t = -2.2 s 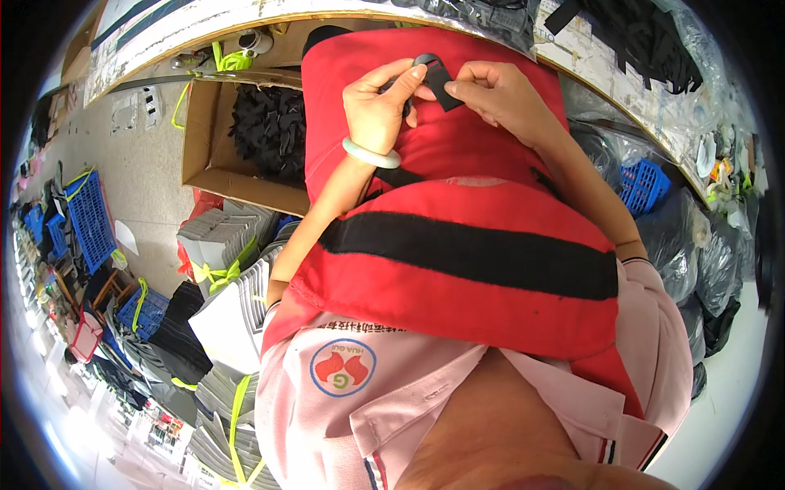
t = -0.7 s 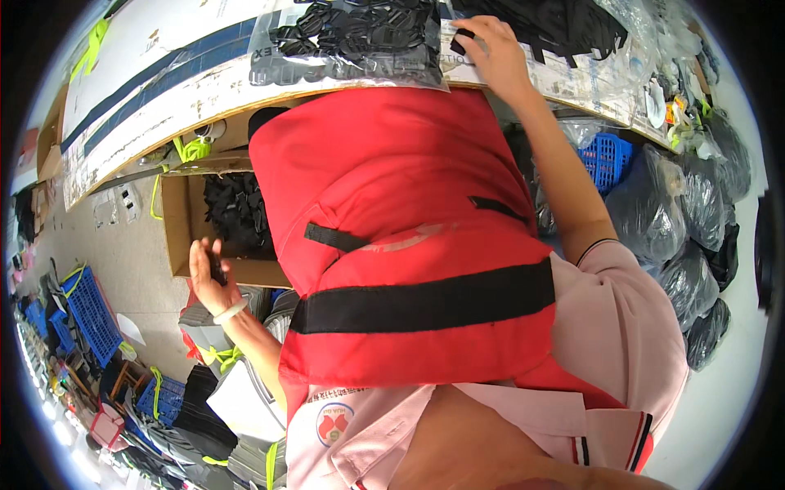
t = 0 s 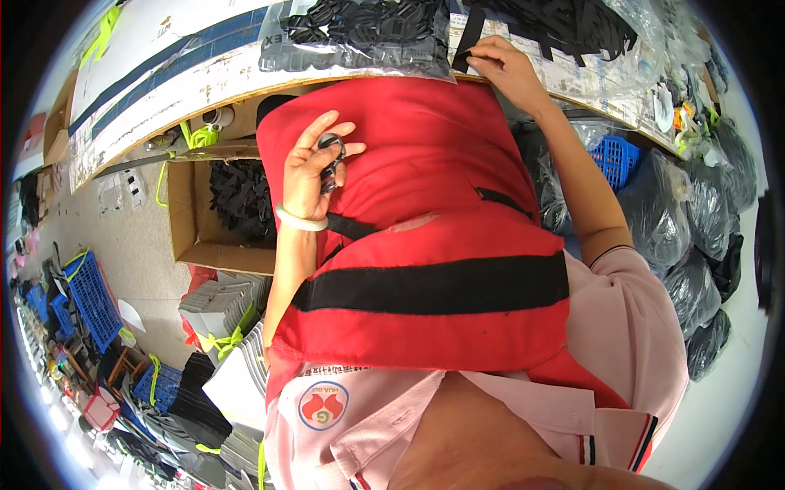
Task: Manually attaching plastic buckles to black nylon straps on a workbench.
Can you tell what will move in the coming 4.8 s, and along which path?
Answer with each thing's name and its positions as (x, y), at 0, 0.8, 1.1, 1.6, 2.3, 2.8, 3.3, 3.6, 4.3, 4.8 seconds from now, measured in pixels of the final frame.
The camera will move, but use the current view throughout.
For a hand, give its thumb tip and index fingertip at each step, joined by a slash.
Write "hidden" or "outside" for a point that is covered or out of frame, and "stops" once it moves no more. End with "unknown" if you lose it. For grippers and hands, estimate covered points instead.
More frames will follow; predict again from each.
black nylon strap: (469, 38) (393, 167) (375, 144) (385, 165) (375, 148) (346, 127) (335, 138) (329, 134) (341, 159) hidden
black plastic buckle: (331, 146) (354, 161) (347, 116) (346, 118) (350, 126) (344, 121) (342, 123) (338, 122) (358, 150) hidden
left hand: (335, 144)/(335, 114) (367, 166)/(341, 105) (354, 138)/(351, 119) (341, 134)/(340, 128) (349, 139)/(344, 130) (334, 124)/(341, 122) (340, 131)/(335, 119) (335, 134)/(328, 120) (349, 161)/(351, 150) (195, 248)/(196, 237)
right hand: (474, 62)/(470, 56) (366, 147)/(360, 149) (362, 106)/(360, 120) (360, 134)/(369, 148) (360, 108)/(356, 123) (365, 106)/(358, 105) (360, 120)/(359, 111) (359, 128)/(362, 111) (356, 122)/(354, 122) (428, 77)/(424, 70)

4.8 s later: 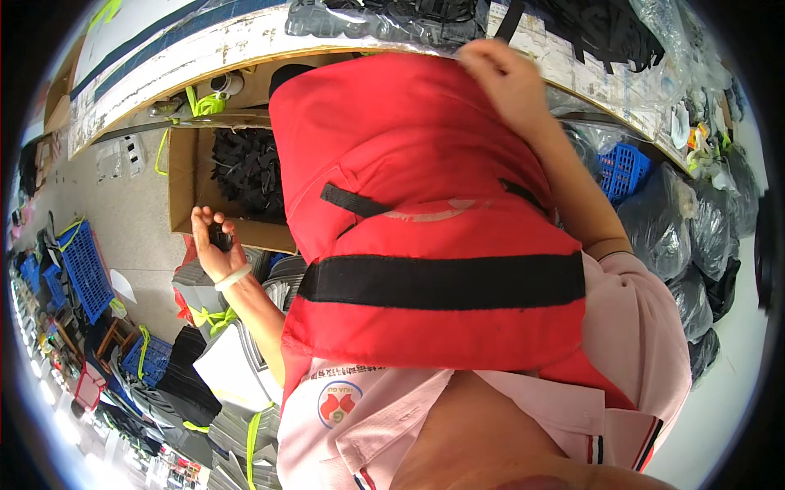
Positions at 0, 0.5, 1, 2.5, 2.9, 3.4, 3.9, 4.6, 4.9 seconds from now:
black nylon strap: (510, 20) (519, 62) (400, 120) (399, 136) (397, 137) (386, 118) (377, 125) (286, 160) hidden
black plastic buckle: hidden (372, 120) (352, 111) (375, 114) (372, 111) (375, 100) (381, 125) hidden hidden
left hand: (198, 216)/(200, 204) (366, 123)/(368, 116) (357, 110)/(356, 112) (380, 125)/(380, 115) (358, 110)/(373, 111) (371, 108)/(368, 96) (370, 133)/(376, 123) (220, 199)/(211, 183) (259, 160)/(260, 148)
right hand: (467, 61)/(463, 54) (523, 61)/(514, 48) (389, 100)/(389, 108) (382, 100)/(373, 85) (379, 111)/(373, 108) (388, 109)/(393, 116) (389, 103)/(383, 108) (470, 53)/(472, 31) outside

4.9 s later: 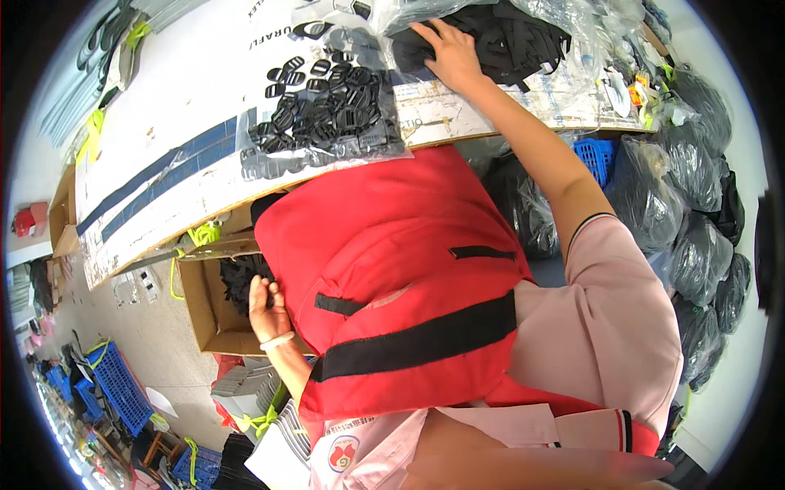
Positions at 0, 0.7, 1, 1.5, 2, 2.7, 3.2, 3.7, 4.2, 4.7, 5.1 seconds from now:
black nylon strap: hidden hidden hidden hidden (340, 234) (329, 267) (324, 251) (319, 230) (293, 225) (298, 229) (301, 241)
black plastic buckle: hidden (281, 248) (301, 256) (295, 239) (319, 263) (288, 257) (276, 245) (278, 231) (293, 228) (296, 227) (305, 243)
bunch of black nylon straps: (429, 49) (436, 96) (423, 92) (424, 93) (433, 93) stops
left hand: (259, 287)/(257, 277) (284, 252)/(277, 231) (302, 254)/(296, 241) (308, 239)/(306, 236) (320, 274)/(321, 270) (295, 262)/(292, 251) (287, 253)/(281, 243) (285, 240)/(279, 232) (286, 229)/(295, 224) (289, 236)/(283, 225) (305, 254)/(299, 244)
right hand: (431, 57)/(414, 26) (408, 119)/(400, 86) (423, 103)/(417, 73) (420, 53)/(420, 46) (327, 232)/(322, 224) (300, 257)/(311, 277) (289, 242)/(294, 263) (294, 218)/(292, 229) (296, 223)/(293, 218) (303, 231)/(314, 236) (300, 225)/(303, 227)

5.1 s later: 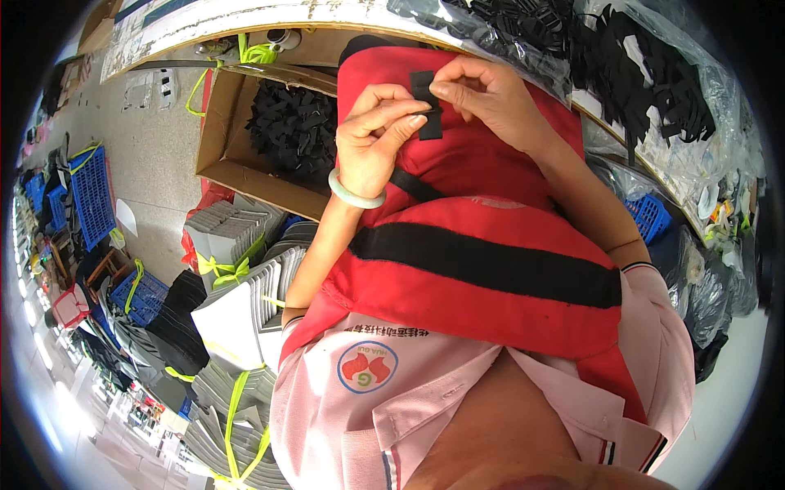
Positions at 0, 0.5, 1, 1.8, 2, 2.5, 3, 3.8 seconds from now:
black nylon strap: (427, 105) (402, 106) hidden hidden hidden hidden hidden hidden
black plastic buckle: (429, 110) (402, 133) hidden hidden hidden hidden hidden hidden
handful of black plastic buckles: hidden hidden hidden outside outside (500, 74) (473, 121) (460, 108)
black plastic buckle: hidden hidden hidden hidden hidden (519, 51) (502, 78) (495, 79)
left hand: (420, 121)/(424, 107) (395, 141)/(400, 127) (349, 106)/(342, 81) (542, 6)/outside outside (509, 22)/(521, 37) (487, 88)/(496, 94) (486, 86)/(488, 93)
right hand: (439, 89)/(436, 92) (412, 86)/(415, 79) (417, 146)/(416, 144) (458, 138)/(455, 136) (465, 134)/(462, 131) (551, 52)/(543, 46) (517, 86)/(507, 89) (622, 18)/(614, 21)

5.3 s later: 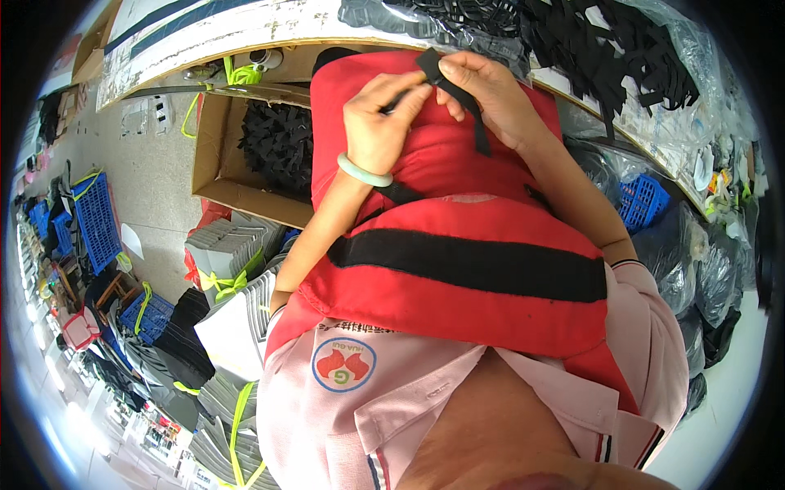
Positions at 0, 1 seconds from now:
black plastic buckle: (432, 77) (433, 101)
black nylon strap: (465, 99) (428, 108)
right hand: (446, 72)/(427, 72) (443, 90)/(438, 102)

